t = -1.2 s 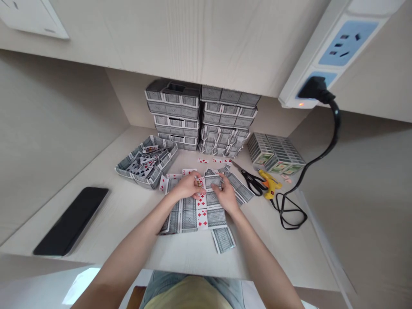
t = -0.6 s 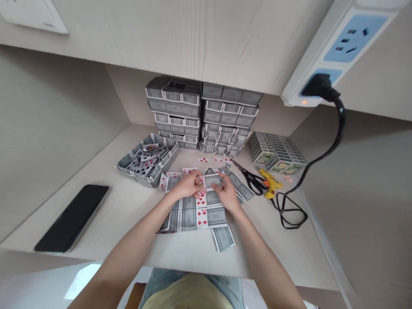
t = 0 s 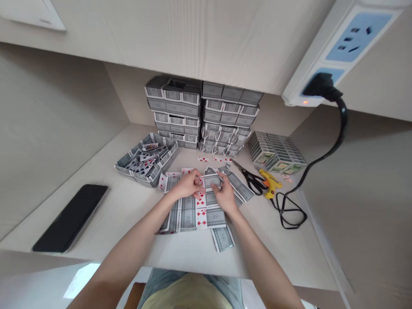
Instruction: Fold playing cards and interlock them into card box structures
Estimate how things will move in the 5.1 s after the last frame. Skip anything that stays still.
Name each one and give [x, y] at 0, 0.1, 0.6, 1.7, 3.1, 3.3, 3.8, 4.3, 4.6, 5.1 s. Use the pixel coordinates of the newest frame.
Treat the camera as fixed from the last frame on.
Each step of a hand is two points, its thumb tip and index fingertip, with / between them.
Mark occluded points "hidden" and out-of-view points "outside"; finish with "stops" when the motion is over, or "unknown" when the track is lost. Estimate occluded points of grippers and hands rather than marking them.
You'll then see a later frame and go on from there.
interlocked playing card panel: [196, 203] [196, 203] [195, 203] [195, 203] [194, 203] [194, 202] [194, 203] [193, 204] [204, 200] [205, 201]
left hand: [206, 191]/[201, 181] [206, 191]/[202, 180] [205, 190]/[202, 179] [201, 192]/[202, 181] [201, 179]/[202, 177] [200, 178]/[201, 177] [199, 177]/[201, 177] [200, 177]/[201, 173] [202, 202]/[204, 186] [198, 216]/[206, 187]
right hand: [213, 185]/[217, 173] [213, 185]/[217, 173] [213, 185]/[217, 173] [211, 186]/[215, 169] [210, 186]/[213, 170] [210, 186]/[212, 170] [207, 186]/[212, 169] [210, 188]/[209, 184] [222, 183]/[221, 177] [220, 183]/[222, 171]

